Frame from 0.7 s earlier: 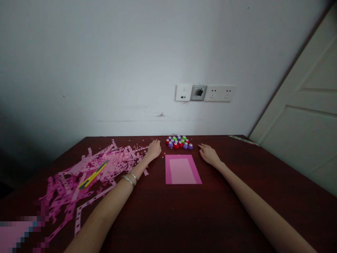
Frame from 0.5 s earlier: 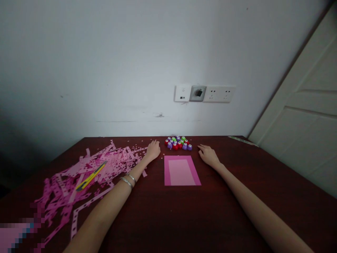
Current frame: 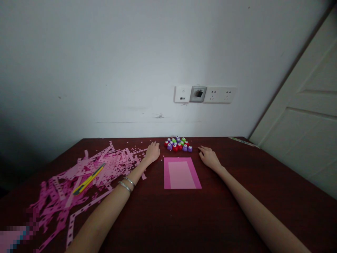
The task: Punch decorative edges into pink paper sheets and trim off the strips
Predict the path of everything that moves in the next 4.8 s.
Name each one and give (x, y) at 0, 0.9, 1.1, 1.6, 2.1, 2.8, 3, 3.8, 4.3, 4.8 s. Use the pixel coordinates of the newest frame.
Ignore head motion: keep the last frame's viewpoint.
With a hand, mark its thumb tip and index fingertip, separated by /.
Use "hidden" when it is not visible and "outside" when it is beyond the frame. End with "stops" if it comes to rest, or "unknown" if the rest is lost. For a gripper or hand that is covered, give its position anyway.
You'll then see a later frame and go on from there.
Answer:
purple craft punch: (190, 149) (190, 149) (190, 148) (191, 149) (192, 146) (176, 158) stops
right hand: (201, 152)/(199, 148) (190, 150)/(191, 148) (191, 150)/(191, 148) (191, 149)/(190, 149) (192, 147)/(191, 146) (178, 159)/(175, 157) (179, 159)/(177, 154) (185, 163)/(182, 162) (184, 162)/(184, 163) (188, 160)/(187, 163)

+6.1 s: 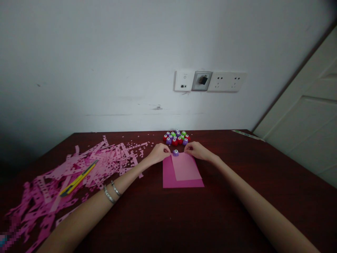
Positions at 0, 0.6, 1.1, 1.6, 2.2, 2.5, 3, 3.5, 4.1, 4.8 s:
purple craft punch: (176, 153) (176, 153) (176, 153) (176, 153) (176, 153) (176, 153) (175, 152) (176, 153) (179, 148) (205, 145)
left hand: (170, 153)/(171, 155) (169, 153)/(171, 155) (176, 153)/(176, 150) (172, 142)/(170, 148) (181, 151)/(172, 156) (181, 152)/(174, 156) (173, 149)/(168, 152) (175, 175)/(181, 167) (176, 175)/(181, 170) (174, 179)/(181, 171)
right hand: (187, 151)/(185, 154) (187, 151)/(185, 153) (184, 154)/(181, 154) (175, 147)/(182, 153) (173, 152)/(182, 157) (172, 151)/(181, 156) (176, 147)/(182, 152) (178, 155)/(174, 150) (181, 151)/(180, 150) (205, 147)/(203, 145)

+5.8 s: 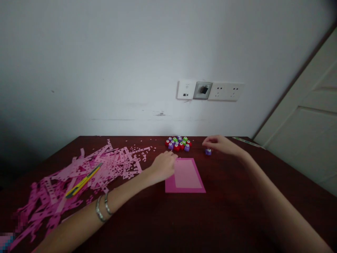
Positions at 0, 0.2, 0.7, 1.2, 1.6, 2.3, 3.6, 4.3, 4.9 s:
red craft punch: (167, 143) (167, 143) (167, 143) (167, 143) (167, 143) (170, 144) (177, 158) stops
left hand: (171, 163)/(178, 158) (164, 148)/(168, 147) (166, 144)/(167, 141) (168, 144)/(168, 143) (168, 144)/(168, 142) (169, 144)/(169, 142) (172, 161)/(171, 160) (174, 169)/(173, 166) (173, 164)/(172, 166)
right hand: (203, 144)/(204, 147) (192, 159)/(193, 163) (193, 162)/(194, 166) (194, 162)/(195, 166) (193, 162)/(195, 167) (190, 165)/(187, 161) (192, 162)/(189, 161) (189, 164)/(188, 163) (188, 162)/(187, 164)

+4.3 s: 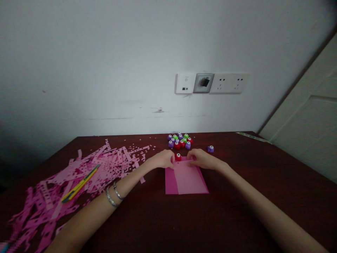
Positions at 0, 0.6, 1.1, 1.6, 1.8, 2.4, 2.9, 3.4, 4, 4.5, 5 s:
left hand: (174, 169)/(174, 165) (173, 163)/(173, 165) (174, 161)/(174, 163) (174, 160)/(175, 162) (174, 159)/(174, 161) (173, 159)/(173, 161) (176, 151)/(171, 156) (182, 157)/(175, 158) (177, 158)/(175, 160) (178, 159)/(176, 161) unknown
right hand: (190, 163)/(189, 162) (190, 161)/(189, 163) (191, 159)/(190, 162) (191, 157)/(191, 160) (191, 157)/(191, 160) (191, 156)/(191, 158) (186, 149)/(190, 154) (177, 150)/(185, 160) (175, 154)/(184, 159) (175, 155)/(185, 158) (174, 155)/(187, 159)

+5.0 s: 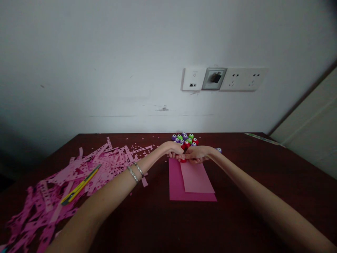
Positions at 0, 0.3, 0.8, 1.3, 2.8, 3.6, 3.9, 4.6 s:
right hand: (179, 157)/(193, 162) (179, 156)/(192, 162) (181, 156)/(192, 160) (183, 153)/(195, 160) (183, 162)/(189, 162) (183, 153)/(191, 159) (186, 161)/(182, 153) (185, 159)/(181, 157)

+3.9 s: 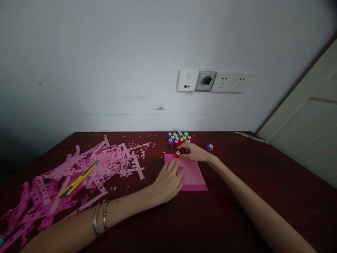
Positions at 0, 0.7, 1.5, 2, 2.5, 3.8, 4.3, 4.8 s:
red craft punch: (177, 155) (178, 154) (177, 154) (177, 153) (177, 153) (201, 152) stops
left hand: (182, 180)/(184, 169) (182, 181)/(183, 171) (182, 181)/(183, 171) (182, 181)/(183, 171) (182, 181)/(183, 171) (181, 180)/(182, 171) (177, 182)/(182, 172) (172, 184)/(181, 171)
right hand: (180, 156)/(177, 149) (179, 155)/(176, 153) (180, 155)/(175, 152) (180, 155)/(177, 154) (180, 154)/(176, 153) (203, 155)/(200, 152) (202, 158)/(201, 152) (205, 158)/(202, 151)

